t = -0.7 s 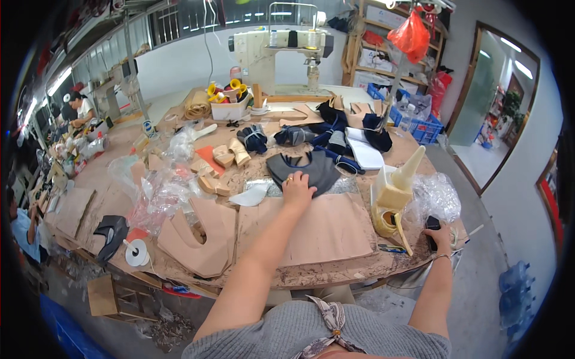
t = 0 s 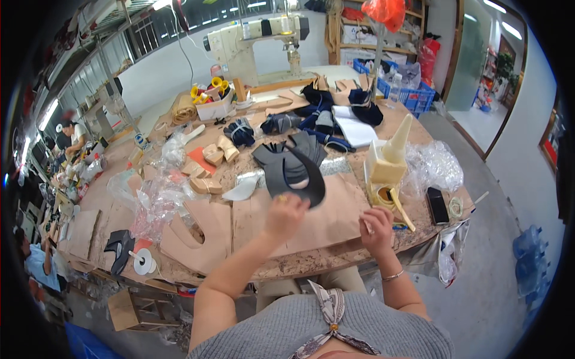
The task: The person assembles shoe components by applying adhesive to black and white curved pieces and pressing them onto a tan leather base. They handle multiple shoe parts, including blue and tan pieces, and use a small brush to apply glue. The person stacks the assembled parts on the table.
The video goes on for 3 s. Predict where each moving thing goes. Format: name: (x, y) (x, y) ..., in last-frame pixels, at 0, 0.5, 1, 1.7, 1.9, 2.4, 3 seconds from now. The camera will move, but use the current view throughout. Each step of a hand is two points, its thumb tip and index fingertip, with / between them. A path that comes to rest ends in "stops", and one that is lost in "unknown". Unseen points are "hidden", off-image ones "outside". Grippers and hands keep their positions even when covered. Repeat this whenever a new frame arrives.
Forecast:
dark gray U-shaped shoe upper piece: (298, 187) (302, 218) stops
yellow-handled glue brush: (402, 211) (400, 202) (394, 197) (354, 198) (308, 218) (304, 218) (329, 232)
left hand: (300, 210)/(304, 202) (329, 251)/(321, 229) (320, 246)/(316, 229) (277, 215)/(278, 211) stops
right hand: (365, 219)/(366, 215) (404, 218)/(408, 210) (406, 205)/(408, 201) (367, 206)/(366, 205) (326, 220)/(325, 214) (322, 213)/(322, 211) (345, 224)/(346, 222)

